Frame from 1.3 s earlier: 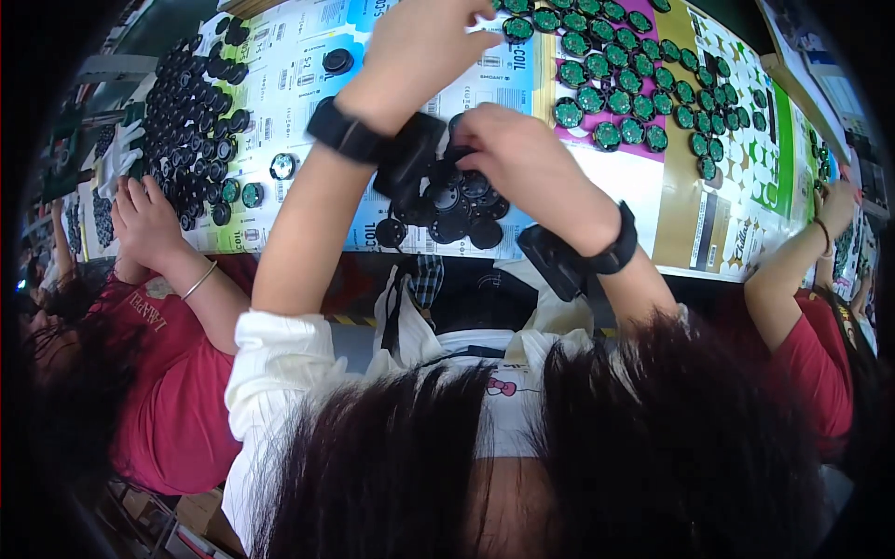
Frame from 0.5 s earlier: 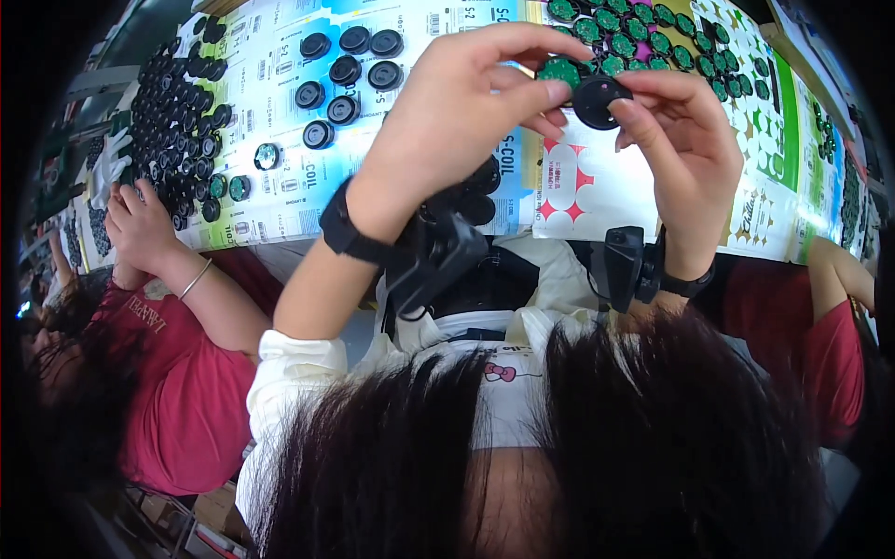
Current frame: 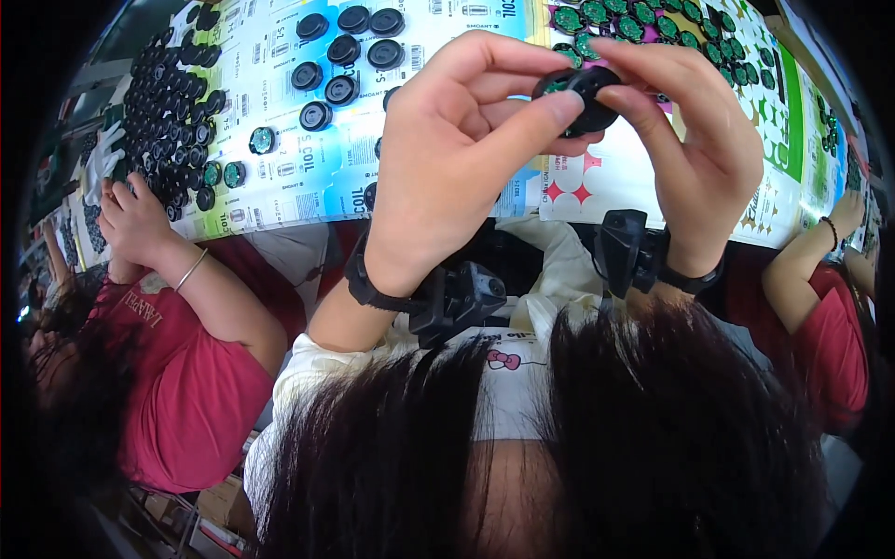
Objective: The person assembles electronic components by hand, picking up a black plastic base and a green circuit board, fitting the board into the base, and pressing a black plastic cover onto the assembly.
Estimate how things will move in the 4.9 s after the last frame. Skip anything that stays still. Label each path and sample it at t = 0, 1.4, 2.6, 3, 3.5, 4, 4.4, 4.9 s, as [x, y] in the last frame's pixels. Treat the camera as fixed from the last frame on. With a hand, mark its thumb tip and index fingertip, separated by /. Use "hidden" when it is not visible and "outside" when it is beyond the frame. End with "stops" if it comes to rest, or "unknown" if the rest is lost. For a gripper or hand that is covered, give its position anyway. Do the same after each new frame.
black round base with green circuit board: [558, 95] [561, 113] [550, 102] [542, 117] [483, 62] [449, 37] [431, 25] [431, 25]
black round plastic cover: [593, 99] [605, 134] [587, 109] [559, 126] hidden hidden hidden hidden
black round base with green circuit board: hidden hidden hidden [567, 57] [567, 57] [567, 57] [584, 47] [590, 107]
black round plastic cover: hidden hidden hidden hidden hidden hidden [649, 93] [627, 112]
left hand: [562, 101]/[567, 58] [529, 69]/[571, 59] [552, 97]/[576, 63] [541, 117]/[562, 86] [472, 3]/outside [503, 31]/[505, 15] [575, 63]/[562, 44] [608, 133]/[619, 86]
right hand: [606, 101]/[601, 51] [589, 192]/[629, 84] [577, 148]/[590, 75] [554, 153]/[562, 64] [505, 134]/[498, 88] [524, 111]/[524, 92] [651, 106]/[660, 71] [629, 137]/[640, 72]

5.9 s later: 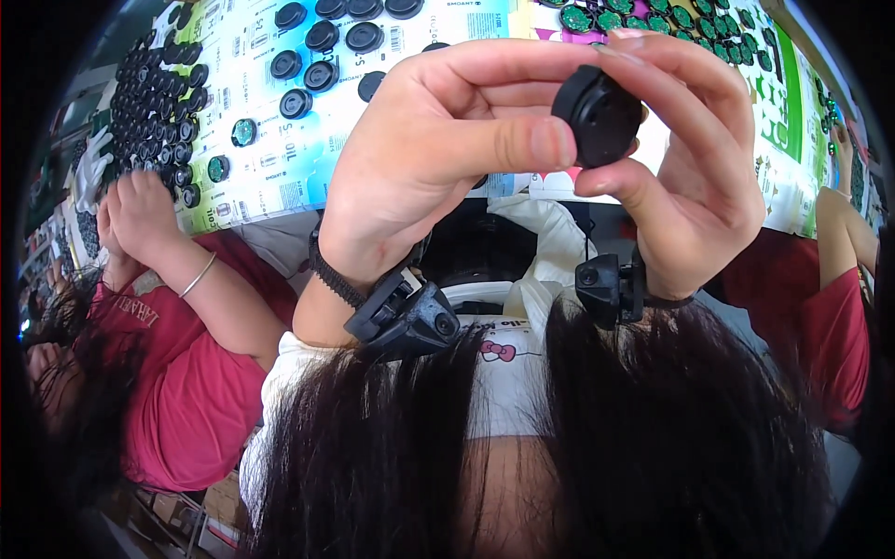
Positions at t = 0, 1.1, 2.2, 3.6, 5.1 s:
black round base with green circuit board: [579, 110] [548, 87] hidden [430, 9] [430, 9]
black round plastic cover: [607, 122] [577, 99] hidden hidden hidden
black round plastic cover: hidden hidden [517, 135] [628, 86] [621, 107]
left hand: [568, 145]/[596, 63] [568, 117]/[577, 62] [481, 28]/outside [610, 87]/[616, 49] [577, 86]/[617, 49]
right hand: [559, 200]/[613, 62] [545, 149]/[567, 63] [526, 154]/[519, 110] [611, 112]/[640, 51] [585, 150]/[648, 69]

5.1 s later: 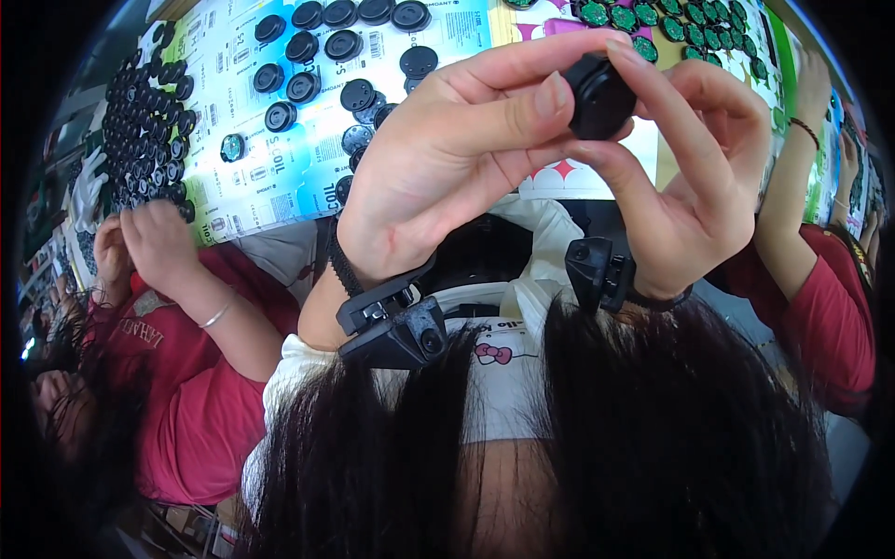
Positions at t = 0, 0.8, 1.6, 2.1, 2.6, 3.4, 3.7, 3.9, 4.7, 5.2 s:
black round base with green circuit board: [583, 92] [573, 96] hidden hidden outside stops
black round plastic cover: [603, 101] [577, 108] hidden hidden hidden hidden hidden hidden hidden hidden
black round base with green circuit board: outside outside outside outside outside [530, 64] [546, 65] [482, 76] [526, 78] [511, 67]
black round plastic cover: [418, 63] [418, 63] [418, 63] [518, 42] [643, 43] [560, 87] [599, 84] [527, 118] [499, 92] [468, 78]
left hand: [551, 82]/[596, 39] [573, 108]/[594, 68] outside outside [544, 2]/outside [543, 68]/[575, 42] [531, 41]/[559, 51] [502, 62]/[557, 57] [514, 53]/[573, 27] [520, 61]/[560, 29]
right hand: [567, 148]/[627, 58] [594, 133]/[589, 47] [464, 106]/[459, 73] [427, 62]/[425, 33] [618, 44]/[613, 26] [567, 107]/[577, 45] [580, 116]/[617, 36] [560, 133]/[590, 44] [563, 151]/[618, 49] [544, 120]/[564, 30]

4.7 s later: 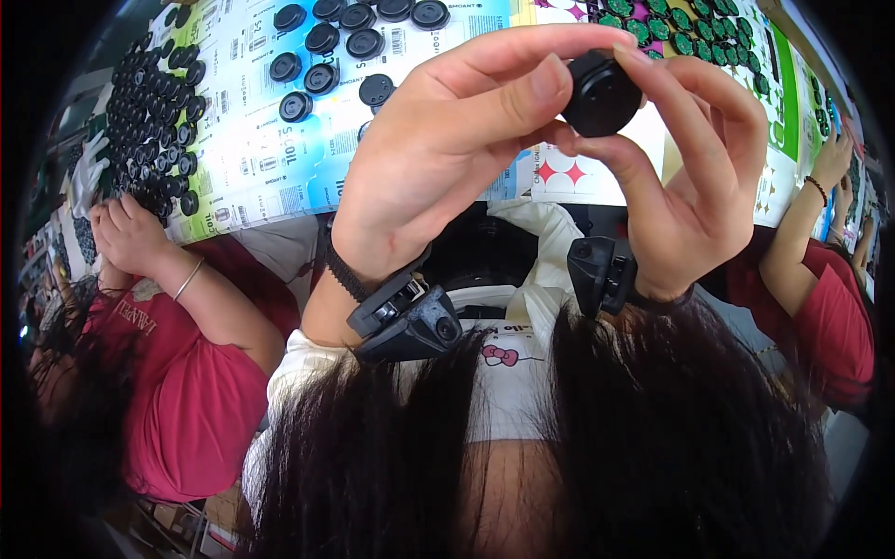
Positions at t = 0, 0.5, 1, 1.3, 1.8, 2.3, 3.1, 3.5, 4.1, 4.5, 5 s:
black round base with green circuit board: [587, 87] [575, 75] [551, 84] [546, 54] [255, 88] stops
black round plastic cover: [606, 98] [590, 84] [557, 94] [547, 66] hidden hidden hidden hidden hidden hidden hidden
black round base with green circuit board: hidden hidden hidden hidden hidden hidden [555, 49] [533, 56] [528, 55] [539, 57] [516, 54]
black round plastic cover: hidden hidden hidden hidden [489, 76] [587, 91] [676, 96] [622, 93] [603, 132] [609, 145] [608, 125]
left hand: [557, 61]/[605, 41] [561, 69]/[595, 43] [532, 74]/[579, 66] [518, 56]/[558, 44] [254, 93]/[249, 68] [589, 27]/[576, 7] [558, 44]/[573, 42] [525, 32]/[538, 14] [546, 74]/[551, 41] [551, 91]/[558, 53] [553, 91]/[561, 57]
right hand: [589, 156]/[651, 67] [572, 125]/[605, 45] [556, 107]/[569, 48] [547, 82]/[555, 26] [502, 93]/[491, 53] [600, 99]/[608, 83] [682, 108]/[699, 73] [647, 107]/[640, 53] [647, 139]/[596, 62] [655, 149]/[607, 73] [660, 140]/[630, 69]

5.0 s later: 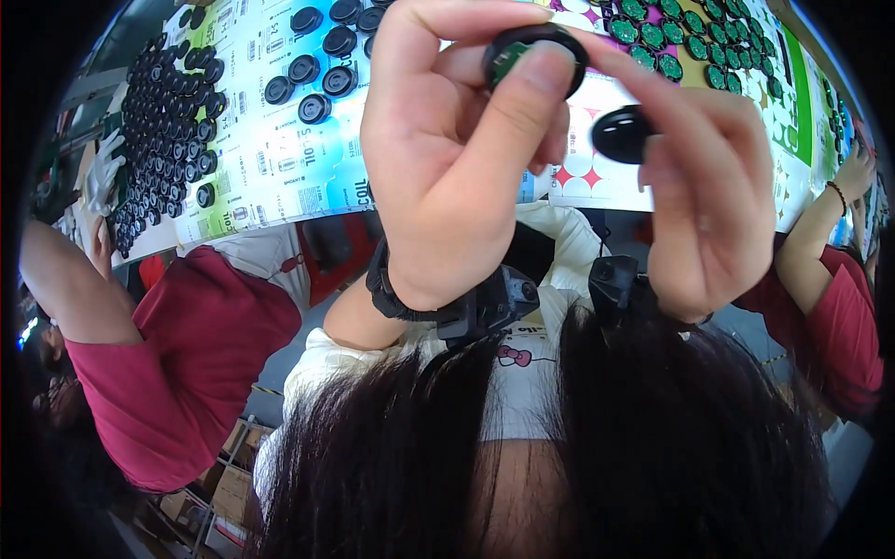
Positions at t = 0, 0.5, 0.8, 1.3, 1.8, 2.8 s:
black round base with green circuit board: [534, 63] [544, 57] [558, 67] [564, 80] [569, 84] [553, 107]
black round plastic cover: [624, 134] [583, 84] [589, 82] [586, 94] [584, 92] [570, 113]
left hand: [571, 100]/[578, 65] [573, 74]/[584, 50] [554, 71]/[568, 46] [522, 56]/[578, 41] [533, 65]/[577, 53] [518, 83]/[558, 63]
right hand: [673, 148]/[645, 80] [641, 140]/[648, 69] [603, 129]/[616, 59] [566, 130]/[595, 50] [567, 132]/[583, 51] [555, 149]/[581, 69]

